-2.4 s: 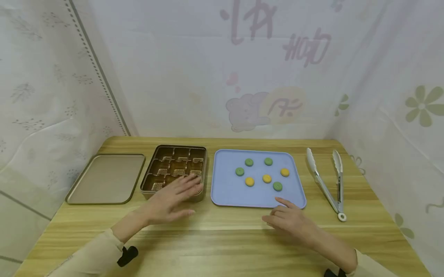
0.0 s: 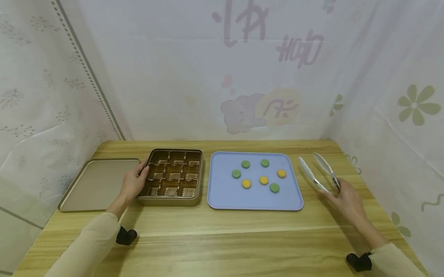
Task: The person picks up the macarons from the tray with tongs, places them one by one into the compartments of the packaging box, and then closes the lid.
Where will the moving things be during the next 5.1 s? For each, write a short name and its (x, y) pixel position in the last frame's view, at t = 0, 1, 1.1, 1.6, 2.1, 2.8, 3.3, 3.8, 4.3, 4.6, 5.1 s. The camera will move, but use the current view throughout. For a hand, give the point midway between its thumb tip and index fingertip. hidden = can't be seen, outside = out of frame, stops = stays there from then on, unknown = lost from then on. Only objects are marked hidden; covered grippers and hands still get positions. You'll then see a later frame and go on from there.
metal tongs with white tips: (325, 180) (303, 188) (302, 188) (302, 188) (301, 187) (301, 186) (300, 186) (282, 181) (233, 184) (213, 188) (207, 190)
yellow macaron: (282, 174) (282, 174) (282, 174) (282, 174) (281, 173) (281, 172) (280, 171) (260, 167) (210, 175) (189, 181) (185, 185)
right hand: (324, 188) (307, 201) (307, 200) (307, 198) (307, 199) (306, 198) (306, 198) (286, 190) (240, 192) (220, 195) (214, 197)

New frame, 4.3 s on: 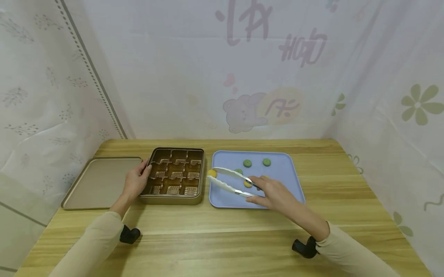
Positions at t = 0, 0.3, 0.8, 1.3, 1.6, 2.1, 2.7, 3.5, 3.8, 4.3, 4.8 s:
metal tongs with white tips: (236, 183) (216, 186) (210, 189) (209, 189) (210, 189) (246, 187) (287, 189) (287, 190) (286, 190) (285, 189) (277, 185)
yellow macaron: (212, 174) (191, 180) (187, 184) (190, 190) stops
yellow macaron: (265, 179) (265, 179) (265, 179) (265, 179) (265, 179) (265, 179) (265, 179) (265, 179) (265, 179) (264, 177) (254, 172)
right hand: (242, 191) (222, 194) (216, 195) (215, 195) (217, 196) (253, 194) (293, 194) (294, 196) (294, 196) (292, 195) (283, 191)

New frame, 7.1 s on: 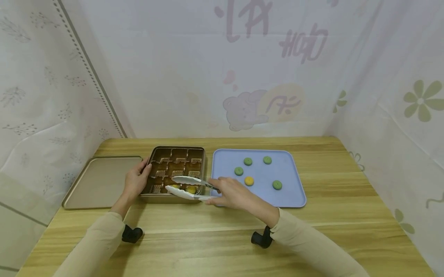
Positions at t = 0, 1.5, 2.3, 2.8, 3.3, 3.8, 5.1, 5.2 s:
metal tongs with white tips: (194, 189) (272, 194) (272, 194) (271, 194) (271, 193) (271, 193) (259, 188) (253, 185)
yellow macaron: (249, 181) (249, 181) (249, 181) (248, 181) (249, 180) (249, 181) (235, 173) (229, 171)
right hand: (201, 194) (278, 202) (278, 202) (277, 200) (277, 201) (277, 201) (264, 196) (257, 194)

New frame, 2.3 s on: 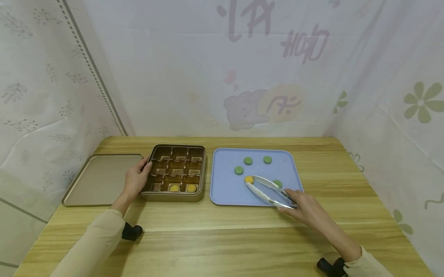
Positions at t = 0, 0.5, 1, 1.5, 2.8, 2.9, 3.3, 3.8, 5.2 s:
metal tongs with white tips: (272, 193) (271, 193) (271, 193) (271, 193) (259, 187) (253, 184) (218, 182) (186, 186) (178, 185)
yellow macaron: (249, 180) (248, 180) (249, 180) (249, 180) (235, 172) (229, 170) (192, 170) (161, 180) (154, 182)
right hand: (278, 201) (277, 200) (277, 200) (277, 201) (264, 195) (258, 193) (225, 190) (194, 192) (184, 189)

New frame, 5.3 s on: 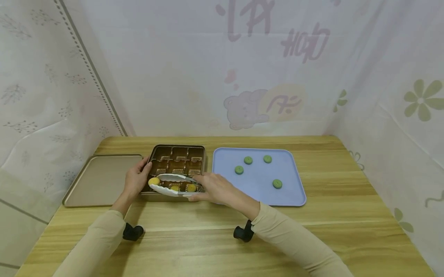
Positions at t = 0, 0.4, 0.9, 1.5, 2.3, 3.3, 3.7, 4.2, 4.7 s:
metal tongs with white tips: (178, 185) (179, 186) (188, 185) (252, 189) (302, 198) stops
right hand: (184, 190) (184, 191) (196, 191) (257, 198) (305, 209) stops

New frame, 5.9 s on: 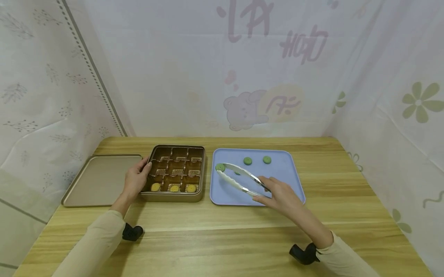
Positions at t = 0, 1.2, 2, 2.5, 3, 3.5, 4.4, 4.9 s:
metal tongs with white tips: (243, 182) (216, 172) (216, 172) (223, 175) (248, 180) (259, 184) stops
green macaron: (220, 168) (193, 164) (195, 173) stops
right hand: (250, 190) (220, 182) (220, 180) (227, 184) (250, 189) (262, 192) stops

